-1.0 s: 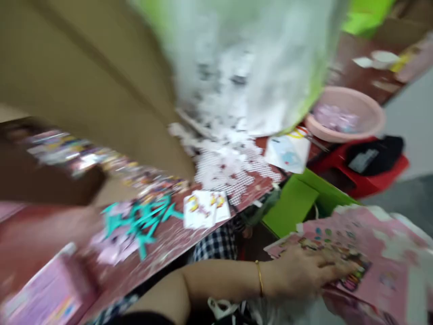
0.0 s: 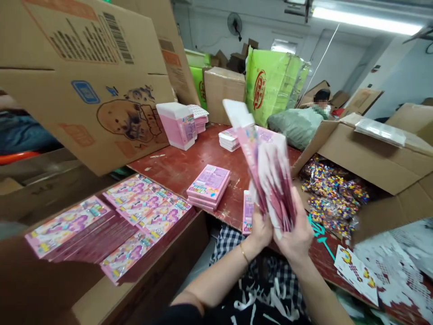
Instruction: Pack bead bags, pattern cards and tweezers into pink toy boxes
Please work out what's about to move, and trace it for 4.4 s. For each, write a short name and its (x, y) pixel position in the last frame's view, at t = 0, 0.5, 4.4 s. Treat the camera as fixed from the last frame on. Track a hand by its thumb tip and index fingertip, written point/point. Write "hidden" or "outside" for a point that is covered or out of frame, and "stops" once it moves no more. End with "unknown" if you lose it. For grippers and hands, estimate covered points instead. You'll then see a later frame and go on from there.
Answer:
bundle of flat pink cartons: (269, 176) (250, 150) (264, 163)
right hand: (276, 215)/(300, 194) (249, 175)/(261, 158) (278, 143)/(272, 150)

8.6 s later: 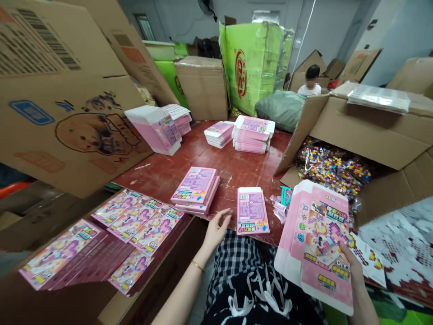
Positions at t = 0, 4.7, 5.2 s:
flat pink carton with purple back: (252, 210) outside hidden
flat pink carton with cartoon front: (318, 244) outside outside
left hand: (231, 217)/(231, 210) (343, 264)/(337, 246) (244, 201)/(242, 197)
right hand: (334, 239)/(322, 240) outside unknown

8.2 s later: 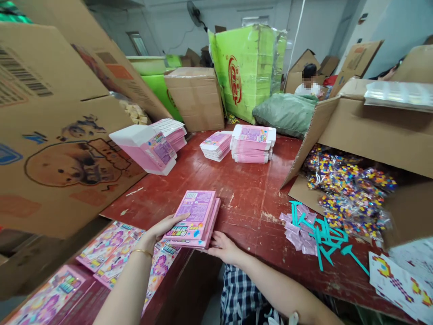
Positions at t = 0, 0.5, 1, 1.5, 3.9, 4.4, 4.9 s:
stack of closed pink toy boxes: (193, 218) (202, 213) (265, 216) (265, 216) (253, 235) outside outside
left hand: (192, 214)/(192, 218) (219, 194)/(214, 184) (384, 284)/(419, 284) (331, 185)/(325, 164) unknown
right hand: (207, 253)/(210, 231) (332, 251)/(325, 246) (389, 269)/(379, 263) (373, 262)/(365, 255) (213, 233)/(229, 214) unknown

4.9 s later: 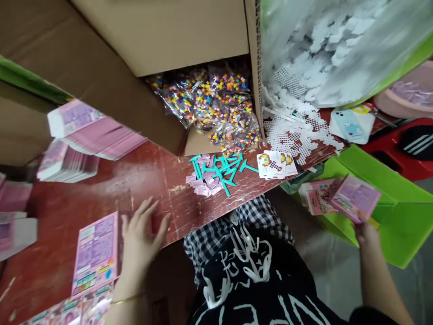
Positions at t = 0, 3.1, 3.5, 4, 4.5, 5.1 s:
flat pink carton with purple back: (356, 199) outside (99, 241) (107, 236) (112, 229) (123, 226)
flat pink carton with cartoon front: (319, 196) (165, 224) (171, 214) (180, 212) stops
pile of small pink sachets: (204, 181) (204, 181) (204, 181) (213, 180) (217, 178) (214, 186)
left hand: (171, 215)/(163, 200) (59, 315)/(44, 313) (122, 254)/(127, 250) (133, 251)/(128, 248) (139, 242)/(135, 242) (147, 239)/(141, 238)
right hand: (364, 212)/(367, 215) (180, 227)/(191, 211) (178, 233)/(187, 209) (195, 177)/(191, 167) (199, 183)/(193, 177) (212, 166)/(210, 163)

